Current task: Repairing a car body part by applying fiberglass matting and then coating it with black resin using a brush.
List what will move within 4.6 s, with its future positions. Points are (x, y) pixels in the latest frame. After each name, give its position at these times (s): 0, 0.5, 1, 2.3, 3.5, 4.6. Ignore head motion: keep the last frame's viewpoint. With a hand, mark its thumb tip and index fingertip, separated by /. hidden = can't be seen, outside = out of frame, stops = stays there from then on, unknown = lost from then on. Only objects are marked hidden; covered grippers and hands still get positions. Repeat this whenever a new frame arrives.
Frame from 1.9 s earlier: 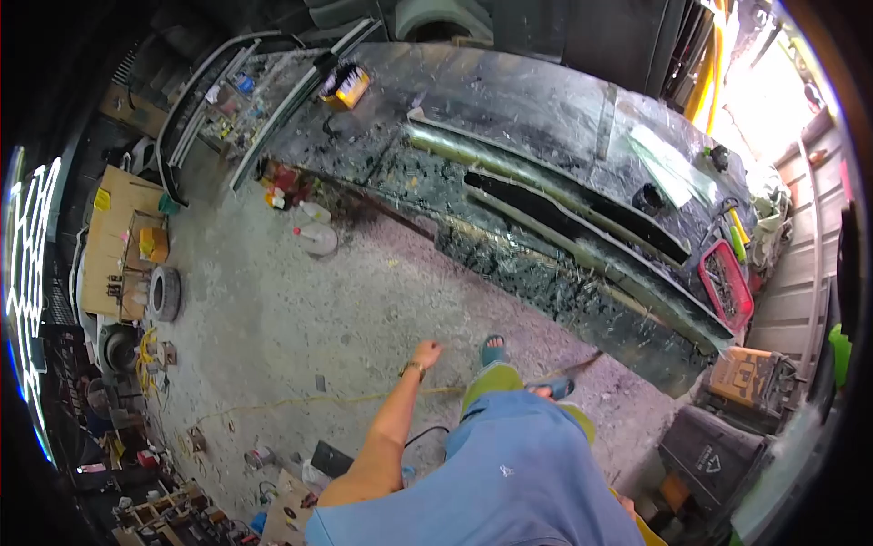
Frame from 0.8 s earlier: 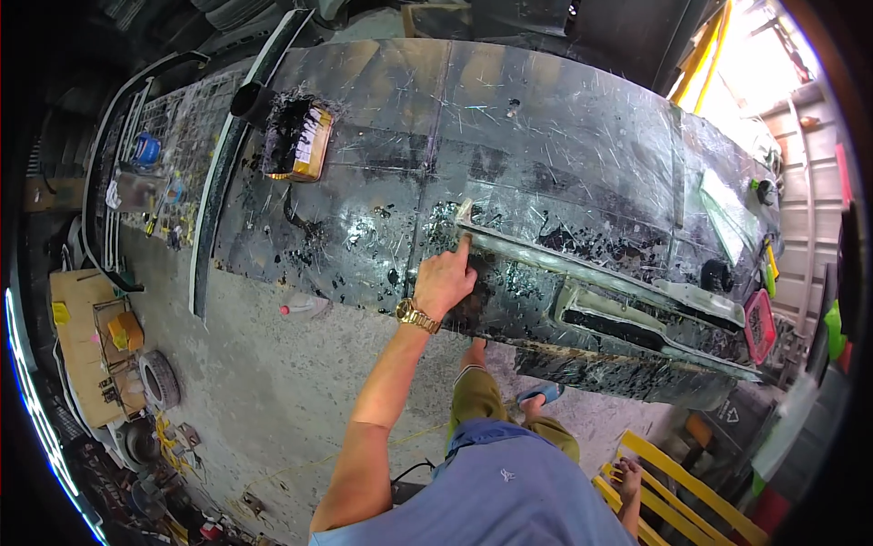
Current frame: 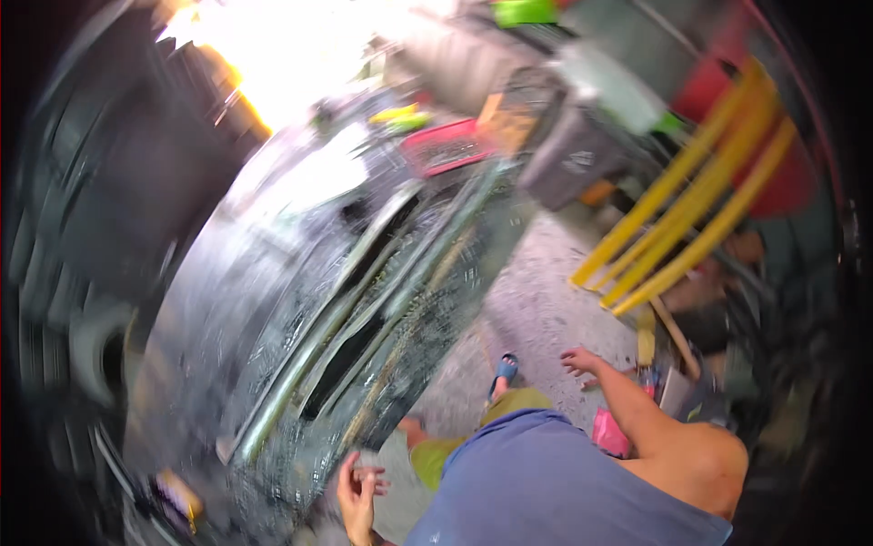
small piece of fiberglass matting: hidden hidden hidden (607, 89) (600, 170) (518, 463)
left hand: (373, 474)/(359, 453) (625, 286)/(621, 273) (621, 126)/(616, 115) (603, 92)/(598, 91) (582, 167)/(584, 160) (503, 487)/(491, 456)
right hand: (563, 361)/(561, 357) (619, 328)/(616, 327) (632, 169)/(628, 165) (608, 95)/(604, 91) (592, 165)/(595, 171) (506, 426)/(506, 424)

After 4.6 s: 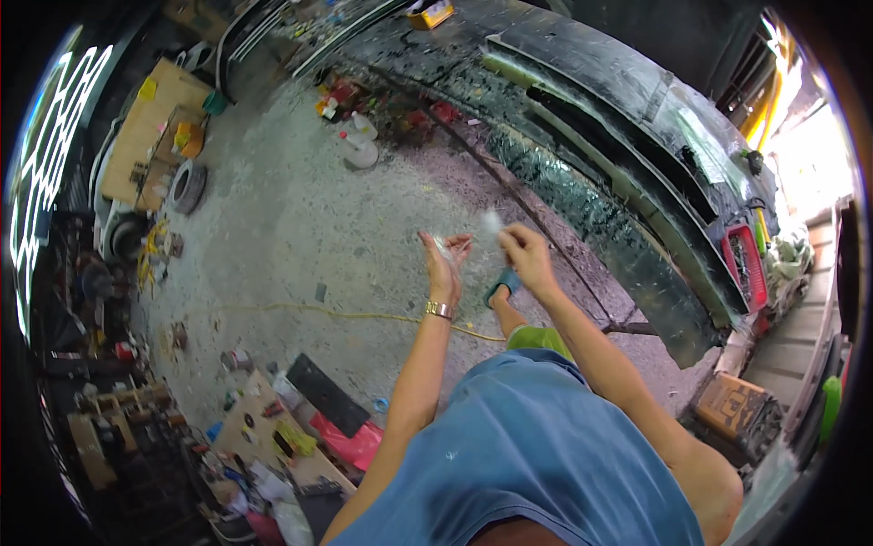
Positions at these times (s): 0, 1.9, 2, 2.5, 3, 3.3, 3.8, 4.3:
small piece of fiberglass matting: (447, 250) (478, 55) (478, 56) (486, 54) (488, 55) (476, 38) hidden hidden
left hand: (423, 231)/(459, 234) (484, 68)/(476, 70) (482, 67)/(476, 69) (470, 76)/(478, 70) (472, 75)/(478, 71) (446, 46)/(455, 44) (415, 59)/(432, 48) (277, 191)/(281, 197)
right hand: (499, 239)/(499, 244) (484, 78)/(491, 70) (484, 79)/(491, 71) (489, 77)/(497, 70) (490, 82)/(502, 75) (501, 85)/(526, 80) (457, 40)/(460, 48) (448, 180)/(458, 186)

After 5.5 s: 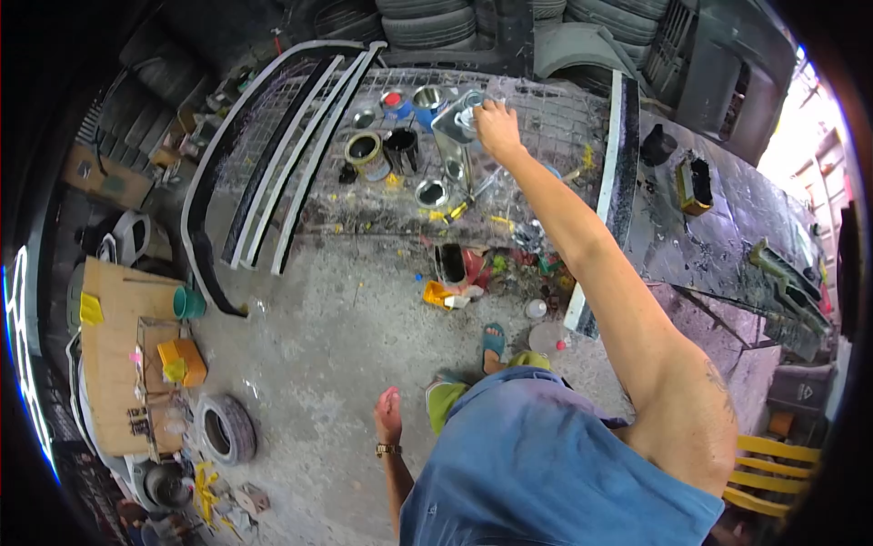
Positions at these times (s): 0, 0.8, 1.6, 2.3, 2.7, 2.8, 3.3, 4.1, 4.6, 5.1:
white cleaning rag: (468, 119) (429, 215) (458, 157) (379, 223) (386, 218) (388, 249) (423, 156) (562, 177) (548, 163) (487, 231)
left hand: (394, 393)/(393, 387) (430, 193)/(448, 189) (465, 160)/(469, 146) (399, 244)/(390, 239) (403, 228)/(399, 204) (402, 256)/(406, 238) (401, 126)/(446, 118) (517, 194)/(550, 203) (503, 171)/(542, 173) (465, 147)/(521, 152)
right hand: (469, 119)/(477, 113) (438, 227)/(440, 216) (489, 157)/(441, 154) (398, 256)/(394, 245) (403, 199)/(409, 173) (390, 260)/(375, 207) (397, 207)/(414, 162) (564, 177)/(554, 160) (545, 190)/(541, 166) (513, 209)/(501, 197)

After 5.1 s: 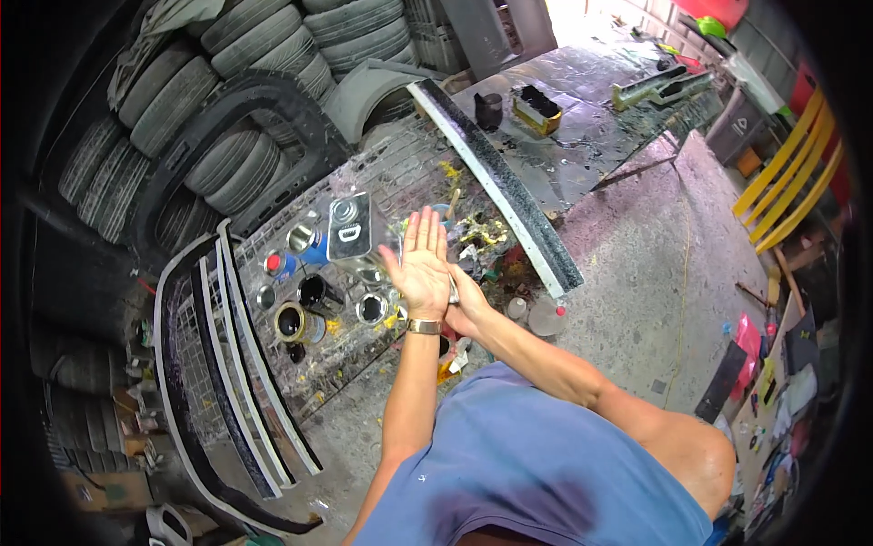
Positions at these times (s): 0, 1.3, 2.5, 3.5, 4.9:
white cleaning rag: (452, 291) (425, 258) (463, 259) (431, 177) (359, 227)
left hand: (382, 245)/(424, 211) (389, 249)/(418, 241) (495, 258)/(497, 256) (401, 257)/(427, 236) (432, 433)/(434, 432)
right hand: (453, 258)/(437, 257) (480, 234)/(431, 240) (458, 277)/(441, 254) (436, 164)/(415, 172) (657, 433)/(656, 434)

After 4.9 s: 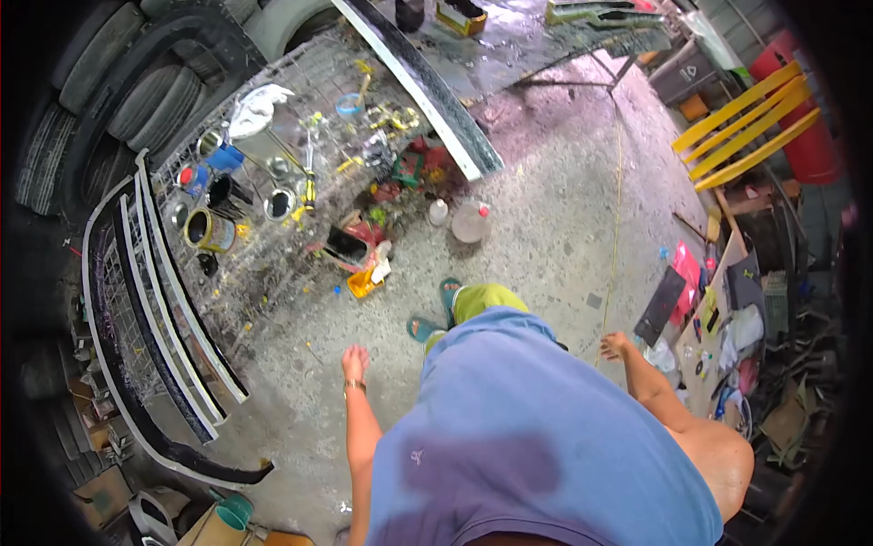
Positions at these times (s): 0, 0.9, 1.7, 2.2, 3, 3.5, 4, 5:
yellow resin container stained black: (461, 14) (461, 14) (433, 29) (458, 14) (637, 267) (640, 325) (636, 352) outside
left hand: (356, 345)/(359, 345) (529, 157)/(533, 168) (438, 43)/(442, 47) (454, 29)/(452, 34) (643, 264)/(639, 263) (641, 317)/(635, 312) (619, 390)/(612, 385) outside
right hand: (599, 336)/(598, 337) (612, 211)/(607, 209) (639, 191)/(635, 193) (629, 119)/(626, 123) (569, 100)/(566, 104) (535, 186)/(532, 188) (420, 337)/(421, 335) (337, 434)/(342, 434)

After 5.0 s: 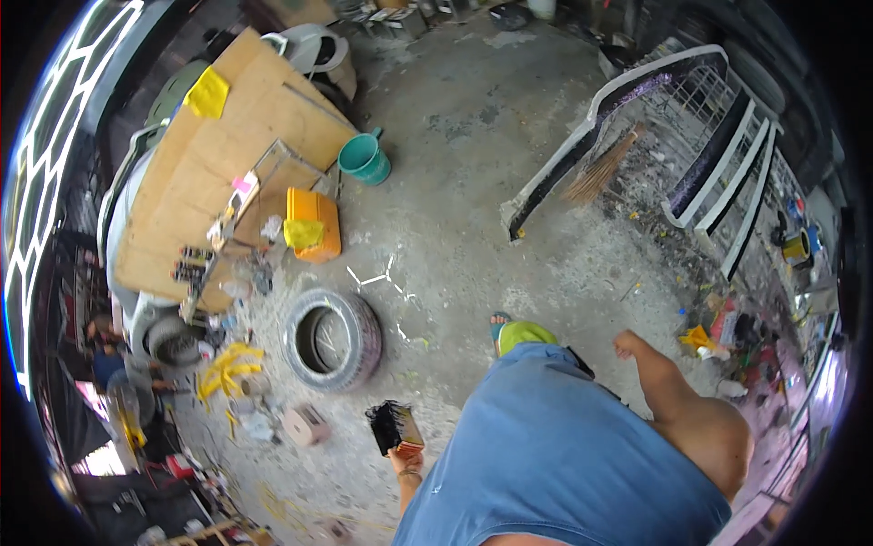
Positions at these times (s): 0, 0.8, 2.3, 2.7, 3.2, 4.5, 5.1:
yellow resin container stained black: (394, 429) (329, 191) (396, 19) (404, 21) (398, 9) (402, 1) outside
left hand: (388, 442)/(403, 441) (313, 200)/(321, 203) (387, 20)/(391, 23) (398, 19)/(402, 24) (393, 6)/(395, 8) outside/(400, 1) outside
right hand: (611, 340)/(611, 346) (499, 191)/(501, 198) (507, 14)/(510, 17) outside outside outside outside

